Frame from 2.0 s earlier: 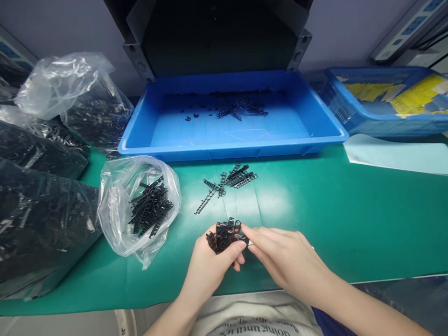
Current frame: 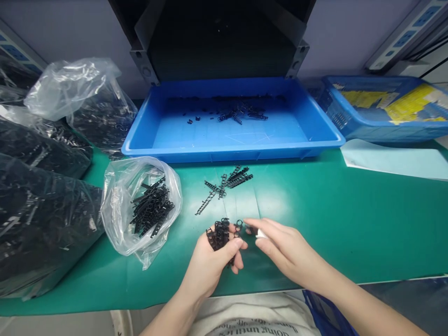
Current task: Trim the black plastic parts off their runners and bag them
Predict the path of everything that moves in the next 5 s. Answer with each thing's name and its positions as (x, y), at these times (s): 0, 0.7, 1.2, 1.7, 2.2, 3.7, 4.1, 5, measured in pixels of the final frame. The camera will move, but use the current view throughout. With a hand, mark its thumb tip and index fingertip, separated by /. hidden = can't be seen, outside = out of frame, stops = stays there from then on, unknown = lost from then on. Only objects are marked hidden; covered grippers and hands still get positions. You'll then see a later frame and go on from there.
white-handled trimming knife: (259, 233) (251, 243) (248, 244) (260, 175) (270, 215) (246, 239) (252, 176) (262, 224)
bundle of black plastic strips: (219, 236) (221, 237) (219, 238) (216, 237) (218, 228) (220, 235) (142, 203) (148, 199)
black plastic strip: (242, 181) (242, 181) (242, 181) (241, 181) (248, 236) (236, 230) hidden hidden
black plastic strip: hidden hidden hidden hidden (236, 178) (236, 178) (236, 179) (243, 232)
left hand: (243, 236)/(238, 234) (242, 236)/(240, 236) (239, 236)/(238, 245) (237, 235)/(231, 231) (237, 228)/(233, 226) (242, 233)/(239, 243) (167, 201)/(141, 190) (242, 236)/(242, 222)
right hand: (255, 235)/(242, 223) (256, 245)/(239, 229) (252, 246)/(238, 229) (252, 181)/(249, 174) (257, 221)/(251, 222) (249, 240)/(237, 226) (248, 181)/(244, 172) (254, 223)/(248, 224)

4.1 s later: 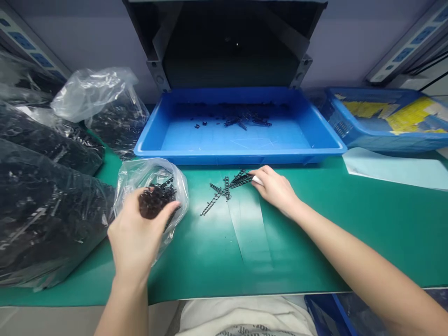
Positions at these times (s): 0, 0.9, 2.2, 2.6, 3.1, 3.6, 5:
white-handled trimming knife: (257, 180) (266, 225) (248, 241) (250, 216) (260, 190) (256, 227) (250, 218)
black plastic strip: (242, 182) (249, 232) (237, 231) (222, 223) (201, 225) (217, 233) (216, 234)
black plastic strip: hidden (243, 179) (243, 179) (243, 179) (240, 198) (232, 231) (230, 229)
left hand: (177, 200)/(153, 188) (247, 236)/(247, 223) (242, 235)/(239, 240) (229, 226)/(226, 231) (220, 221)/(217, 231) (241, 236)/(236, 231) (236, 231)/(233, 231)
right hand: (253, 185)/(249, 175) (259, 224)/(253, 225) (252, 242)/(236, 230) (243, 215)/(235, 203) (252, 190)/(250, 188) (248, 230)/(239, 219) (251, 217)/(243, 205)

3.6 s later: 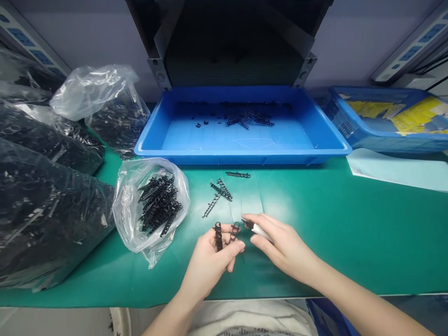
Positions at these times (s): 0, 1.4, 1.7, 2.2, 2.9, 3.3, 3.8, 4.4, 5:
white-handled trimming knife: (258, 230) (252, 220) (252, 176) (261, 232) (249, 242) (250, 243) (251, 243) (251, 218) (253, 197)
bundle of black plastic strips: hidden hidden hidden (218, 230) (220, 239) (222, 240) (223, 240) (218, 238) (194, 231)
black plastic strip: (238, 175) (238, 175) (237, 174) (236, 243) (238, 234) (239, 233) (242, 233) (231, 229) hidden
black plastic strip: (221, 191) (221, 191) (221, 191) (221, 191) (221, 191) (221, 191) (221, 191) (221, 191) (228, 199)
left hand: (243, 239)/(237, 233) (238, 234)/(235, 233) (233, 233)/(233, 240) (231, 224)/(229, 236) (241, 235)/(238, 238) (243, 236)/(236, 233) (244, 235)/(237, 233) (237, 230)/(232, 236) (215, 221)/(211, 229)
right hand: (251, 232)/(241, 221) (253, 219)/(245, 206) (247, 179)/(246, 171) (258, 220)/(244, 224) (252, 242)/(235, 227) (252, 244)/(237, 229) (254, 245)/(240, 229) (249, 220)/(240, 206) (244, 201)/(243, 200)

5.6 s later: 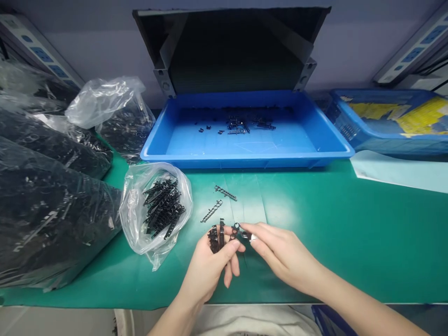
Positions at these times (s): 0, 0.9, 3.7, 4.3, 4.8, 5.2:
white-handled trimming knife: (252, 238) (248, 248) (279, 239) (254, 248) (250, 249) (250, 249)
bundle of black plastic strips: (216, 238) (220, 244) (232, 242) (223, 242) stops
black plastic strip: (225, 192) (225, 192) (246, 237) (243, 237) stops
left hand: (239, 235)/(233, 236) (241, 238)/(238, 250) (250, 246)/(244, 250) (246, 238)/(242, 250) (242, 239)/(238, 252) (244, 239)/(238, 250)
right hand: (252, 239)/(238, 227) (252, 249)/(238, 235) (261, 239)/(252, 228) (257, 249)/(243, 235) (254, 252)/(239, 237) (254, 251)/(239, 236)

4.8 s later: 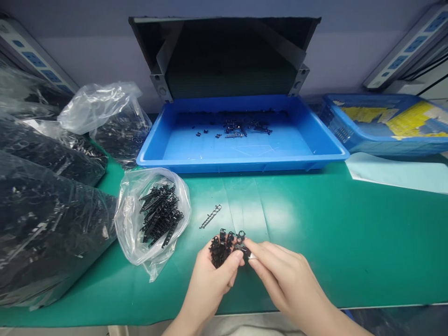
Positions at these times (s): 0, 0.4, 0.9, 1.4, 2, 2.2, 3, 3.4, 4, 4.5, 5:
white-handled trimming knife: (251, 256) (251, 256) (252, 257) (252, 259) (252, 256) (253, 258) (245, 256) (226, 206) (254, 239) (249, 253) (247, 255)
bundle of black plastic strips: (221, 249) (221, 250) (222, 251) (223, 253) (223, 251) (224, 252) (218, 252) (190, 252) (216, 247) stops
black plastic strip: (211, 217) (211, 217) (211, 217) (211, 217) (211, 217) (211, 217) (211, 217) (210, 218) (233, 246) (236, 243) (236, 244)
left hand: (243, 246)/(239, 259) (245, 246)/(239, 257) (246, 248)/(238, 257) (246, 250)/(236, 258) (243, 249)/(235, 264) (245, 249)/(237, 263) (236, 247)/(228, 261) (207, 245)/(207, 240) (236, 249)/(232, 248) (239, 245)/(236, 257) (241, 247)/(236, 255)
right hand: (256, 259)/(240, 243) (255, 258)/(240, 242) (256, 260)/(240, 245) (256, 260)/(240, 244) (256, 260)/(241, 241) (255, 262)/(239, 243) (248, 258)/(236, 242) (224, 213)/(217, 204) (243, 239)/(235, 240) (250, 255)/(233, 242) (249, 257)/(233, 242)

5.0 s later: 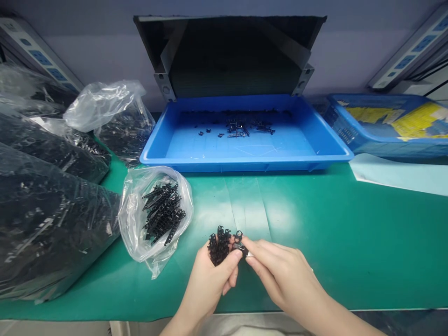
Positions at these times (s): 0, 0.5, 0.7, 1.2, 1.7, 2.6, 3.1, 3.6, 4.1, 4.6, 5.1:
white-handled trimming knife: (249, 255) (247, 254) (248, 254) (249, 256) (251, 253) (276, 239) (269, 246) (266, 243) stops
left hand: (244, 247)/(239, 254) (239, 246)/(234, 261) (241, 246)/(236, 257) (243, 247)/(239, 257) (242, 246)/(237, 261) (243, 252)/(237, 249) (243, 251)/(242, 252) (243, 249)/(237, 249) (240, 249)/(237, 248) (238, 248)/(235, 244) (229, 244)/(227, 242)
right hand: (252, 256)/(236, 241) (250, 255)/(237, 238) (250, 255)/(236, 239) (252, 257)/(236, 241) (254, 254)/(240, 238) (256, 234)/(260, 247) (247, 244)/(253, 255) (247, 246)/(247, 254) (246, 247)/(246, 259) (245, 245)/(247, 259) (240, 246)/(239, 252)

